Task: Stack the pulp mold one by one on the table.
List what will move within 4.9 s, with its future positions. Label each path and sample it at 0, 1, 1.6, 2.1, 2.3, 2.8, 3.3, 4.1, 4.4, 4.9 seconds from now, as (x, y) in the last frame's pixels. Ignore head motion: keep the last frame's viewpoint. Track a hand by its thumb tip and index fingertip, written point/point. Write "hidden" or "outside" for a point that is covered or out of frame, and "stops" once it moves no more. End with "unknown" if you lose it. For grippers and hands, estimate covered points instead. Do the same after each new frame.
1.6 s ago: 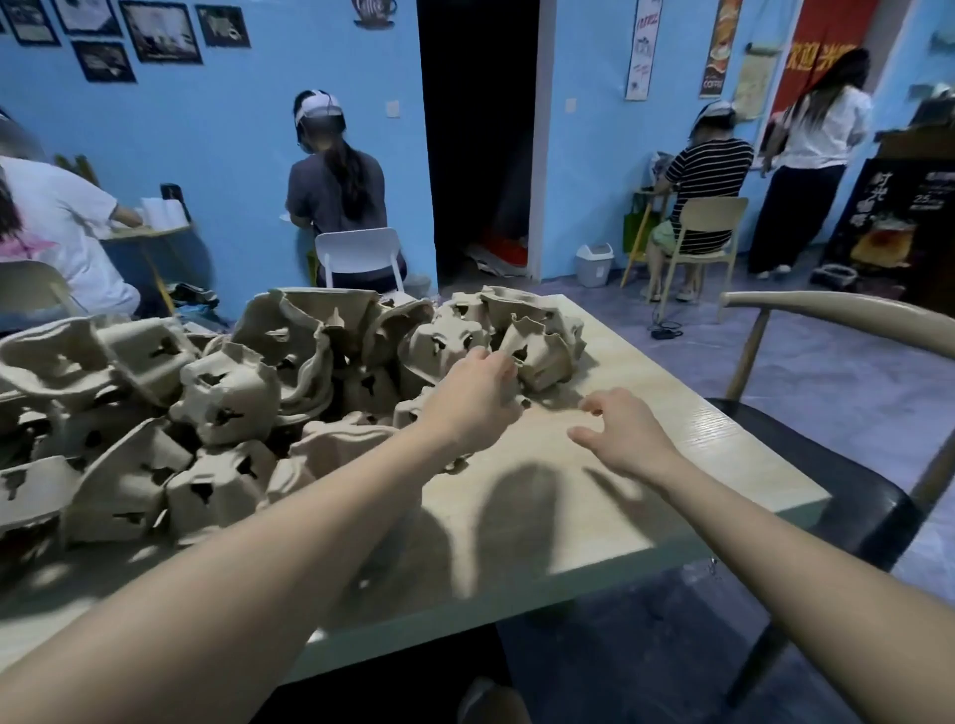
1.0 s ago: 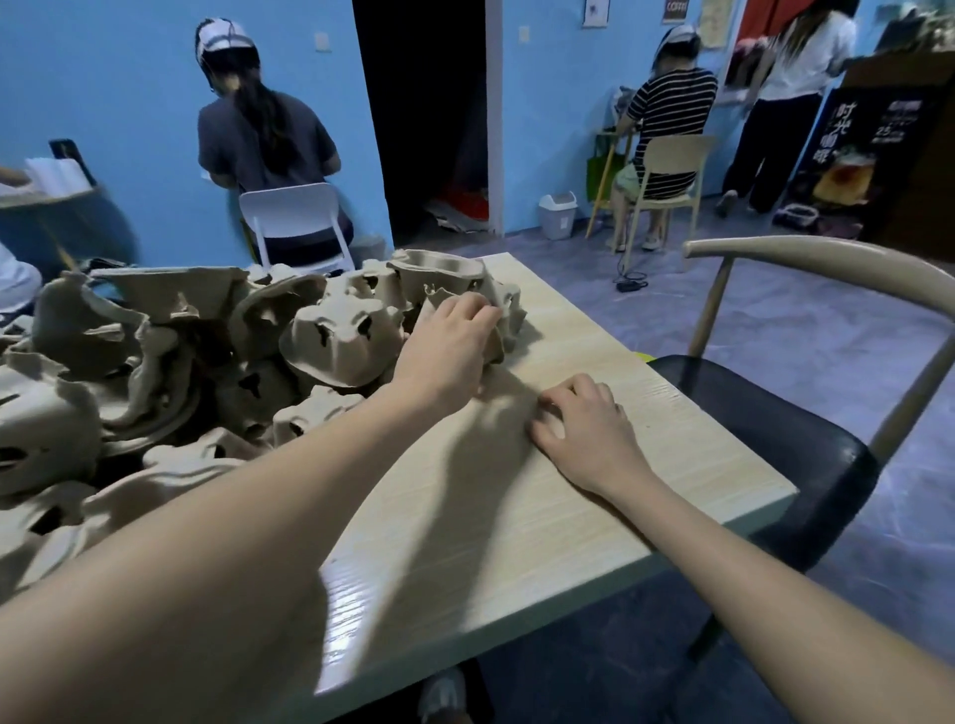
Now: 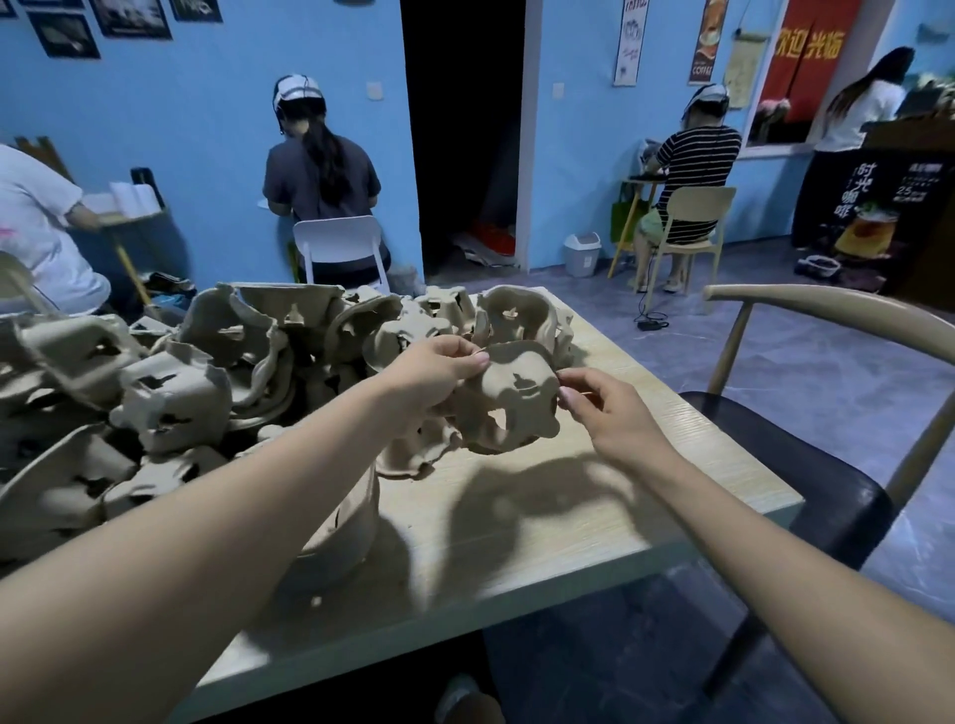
gray pulp cup holder: (504, 397) (297, 408) (267, 480) (283, 496) (284, 497) (300, 488) stops
gray pulp cup holder: (515, 318) (515, 318) (515, 318) (515, 318) (515, 318) (515, 318) (520, 325) (533, 352) (515, 360) (368, 403)
left hand: (493, 358)/(487, 367) (257, 392)/(265, 394) (228, 465)/(222, 470) (239, 484)/(222, 475) (241, 472)/(239, 441) (430, 385)/(435, 364) (498, 344)/(495, 304) (492, 346)/(484, 346) (466, 350)/(462, 345) (318, 379)/(305, 380)
right hand: (561, 389)/(545, 380) (374, 396)/(357, 381) (352, 446)/(349, 441) (364, 452)/(368, 470) (362, 456)/(368, 469) (494, 411)/(503, 394) (570, 411)/(579, 400) (581, 414)/(584, 405) (570, 362)/(558, 377) (423, 391)/(426, 390)

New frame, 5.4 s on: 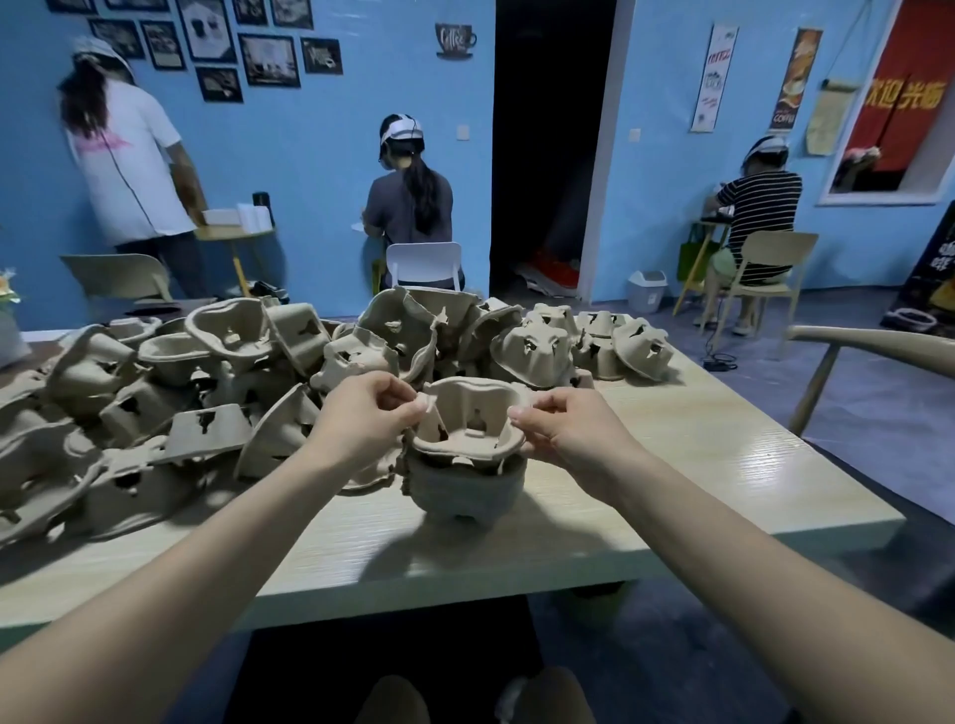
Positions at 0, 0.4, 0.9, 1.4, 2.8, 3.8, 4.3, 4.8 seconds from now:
gray pulp cup holder: (470, 421) (471, 431) (479, 434) (484, 446) hidden hidden hidden (483, 457)
gray pulp cup holder: (642, 348) (642, 348) (642, 348) (642, 348) (643, 346) (701, 396) (705, 407) (657, 338)
gray pulp cup holder: hidden hidden hidden hidden (616, 323) (663, 367) (655, 370) (655, 370)
gray pulp cup holder: hidden hidden hidden hidden (594, 362) (629, 408) (651, 407) (651, 407)
left hand: (429, 398)/(417, 403) (430, 415)/(422, 425) (439, 412)/(421, 441) (470, 414)/(461, 384) (603, 321)/(609, 308) (660, 365)/(671, 349) (668, 384)/(657, 397) (631, 348)/(632, 344)
right hand: (508, 415)/(518, 420) (507, 426)/(513, 433) (521, 425)/(526, 440) (528, 411)/(529, 408) (626, 354)/(636, 324) (700, 406)/(703, 382) (711, 420)/(713, 391) (674, 331)/(673, 345)

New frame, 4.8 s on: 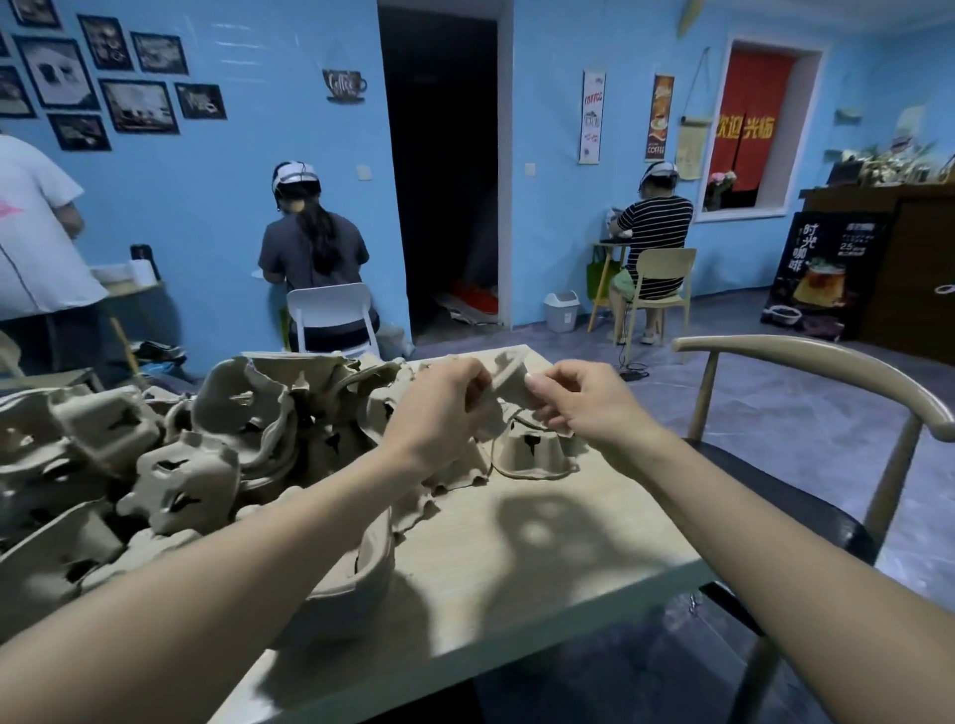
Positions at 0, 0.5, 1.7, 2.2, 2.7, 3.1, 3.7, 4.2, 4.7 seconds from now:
gray pulp cup holder: (504, 391) (424, 409) (305, 541) (316, 544) stops
gray pulp cup holder: (538, 408) (538, 408) (538, 408) (538, 408) (538, 408) (534, 408) (549, 398) (601, 403) (546, 373)
left hand: (487, 401)/(487, 397) (418, 395)/(403, 388) (271, 518)/(244, 524) (398, 450)/(389, 424) (519, 480)/(505, 444) (531, 476)/(512, 426) (533, 473)/(511, 422) (535, 470)/(519, 422) (515, 408)/(521, 416)
right hand: (526, 379)/(527, 394) (479, 399)/(477, 409) (369, 500)/(388, 520) (465, 467)/(473, 455) (568, 457)/(568, 441) (539, 418)/(550, 390) (541, 410)/(565, 388) (599, 405)/(616, 398) (562, 408)/(571, 405)

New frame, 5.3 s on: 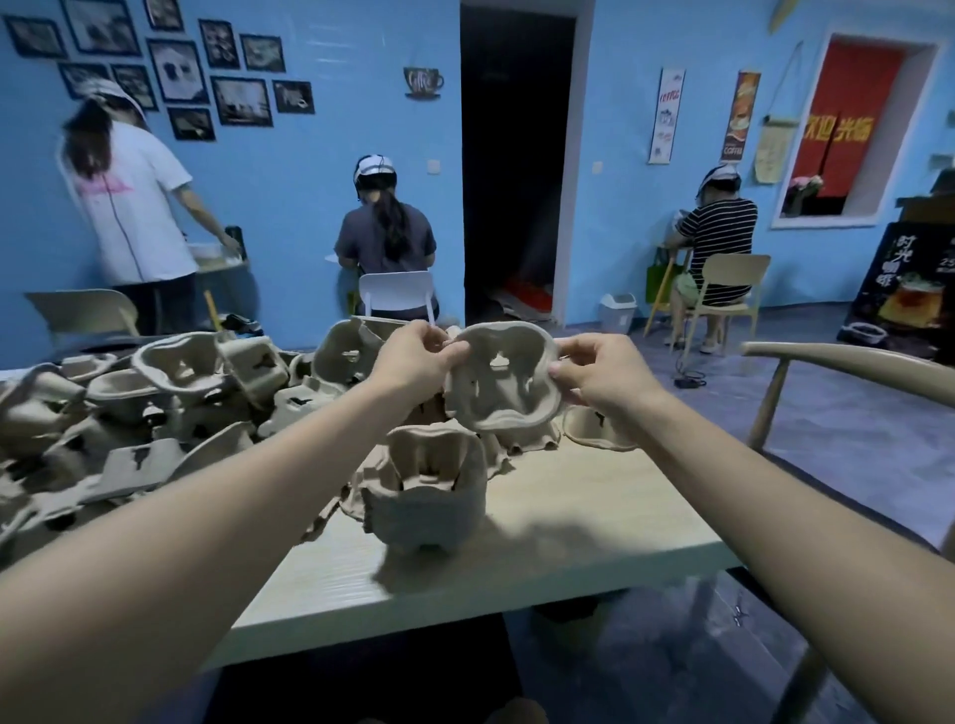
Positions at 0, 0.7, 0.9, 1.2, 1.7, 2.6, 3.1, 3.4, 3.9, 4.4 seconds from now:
gray pulp cup holder: (503, 376) (424, 444) (425, 454) stops
gray pulp cup holder: (597, 427) (597, 427) (597, 427) (597, 427) (597, 427) (596, 425) (643, 413) (634, 393) (550, 366) (461, 396)
left hand: (467, 338)/(452, 346) (392, 429)/(383, 421) (390, 438)/(382, 436) (419, 427)/(407, 402) (572, 430)/(563, 402) (606, 476)/(588, 453) (604, 445)/(588, 437) (620, 418)/(626, 433) (520, 360)/(520, 368) (420, 379)/(416, 395)
right hand: (550, 370)/(541, 360) (480, 444)/(486, 441) (473, 450)/(477, 451) (478, 439)/(482, 437) (612, 431)/(615, 425) (595, 434)/(615, 394) (641, 431)/(657, 408) (628, 404)/(639, 385) (618, 387)/(610, 376) (503, 399)/(509, 395)

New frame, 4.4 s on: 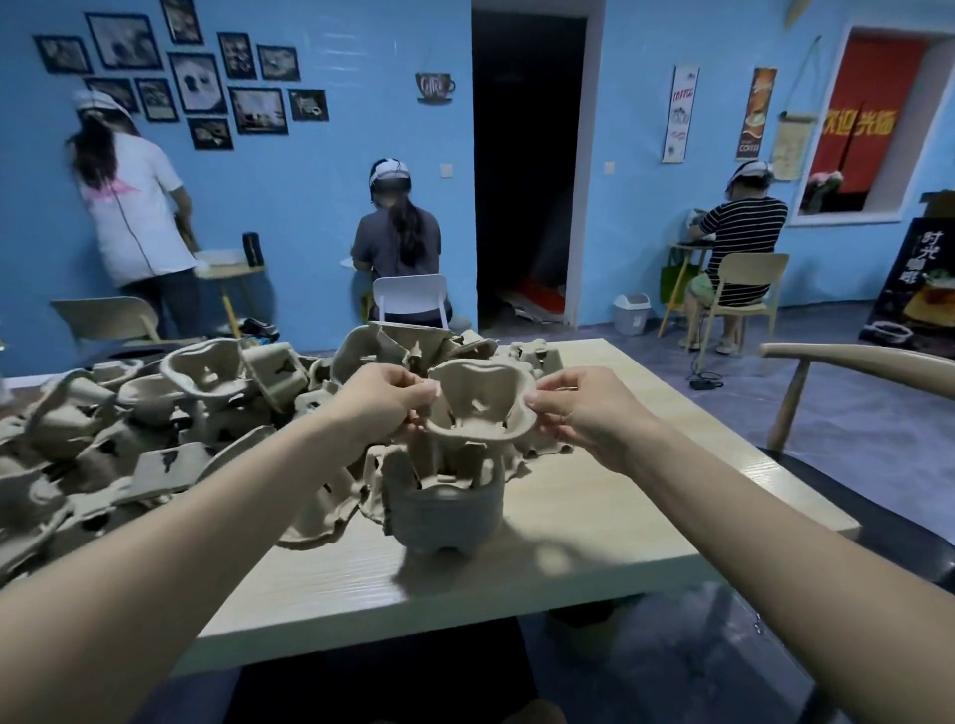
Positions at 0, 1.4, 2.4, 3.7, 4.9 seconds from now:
gray pulp cup holder: (479, 400) (446, 467) (446, 467) (446, 467) hidden
gray pulp cup holder: (501, 386) (501, 386) (517, 375) (452, 380) (443, 455)
left hand: (439, 384)/(436, 399) (505, 381)/(482, 348) (522, 369)/(489, 350) (421, 367)/(424, 375) (394, 452)/(398, 460)
right hand: (521, 403)/(527, 400) (564, 455)/(582, 435) (564, 465)/(583, 446) (467, 377)/(482, 374) (481, 445)/(482, 441)

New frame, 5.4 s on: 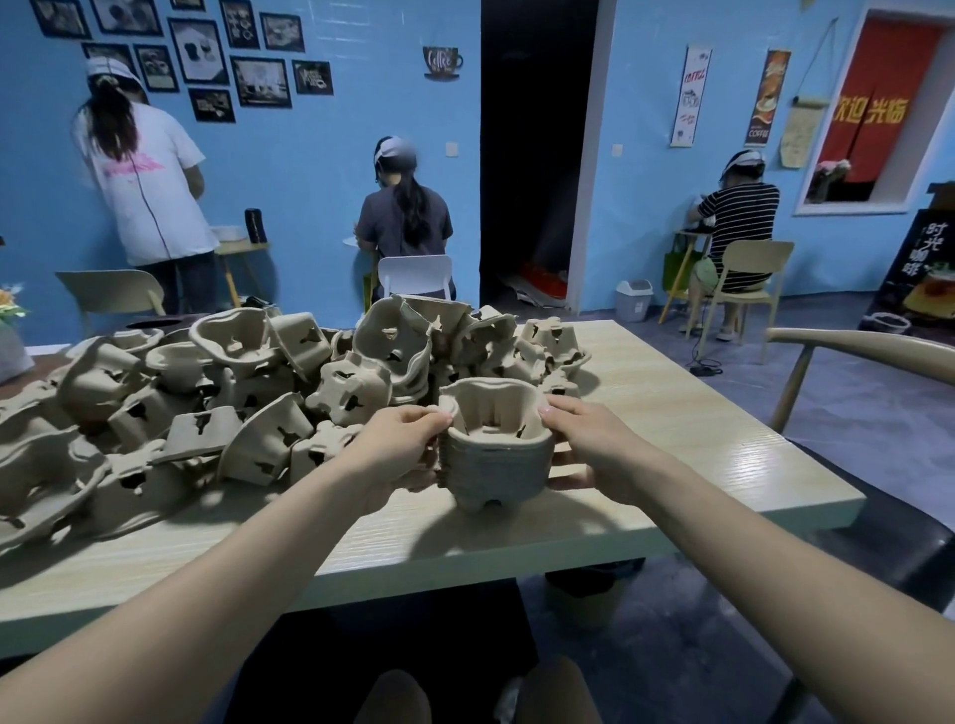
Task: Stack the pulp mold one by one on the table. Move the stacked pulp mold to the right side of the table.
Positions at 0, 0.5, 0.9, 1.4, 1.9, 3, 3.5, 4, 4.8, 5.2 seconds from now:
gray pulp cup holder: (494, 413) (663, 365) (718, 352) (714, 357) (710, 347) (710, 347) (710, 347) (710, 347) hidden hidden
stack of nested pulp cup holders: (495, 448) (658, 393) (711, 379) stops
gray pulp cup holder: (551, 340) (551, 340) (551, 340) (551, 340) (551, 340) (575, 312) (598, 297) (648, 304) (723, 348) (720, 357)
left hand: (450, 413)/(460, 425) (616, 368)/(622, 382) (677, 354)/(682, 372) (666, 361)/(646, 360) (551, 340)/(550, 325) (550, 319)/(542, 325) (592, 295)/(594, 289) (677, 324)/(665, 316) (689, 346)/(693, 350) (692, 354)/(684, 345)
right hand: (539, 408)/(521, 422) (695, 360)/(689, 373) (745, 354)/(734, 363) (752, 347)/(743, 344) (589, 327)/(592, 319) (568, 306)/(585, 312) (616, 279)/(615, 287) (683, 316)/(686, 316) (763, 351)/(758, 348) (762, 352)/(750, 365)

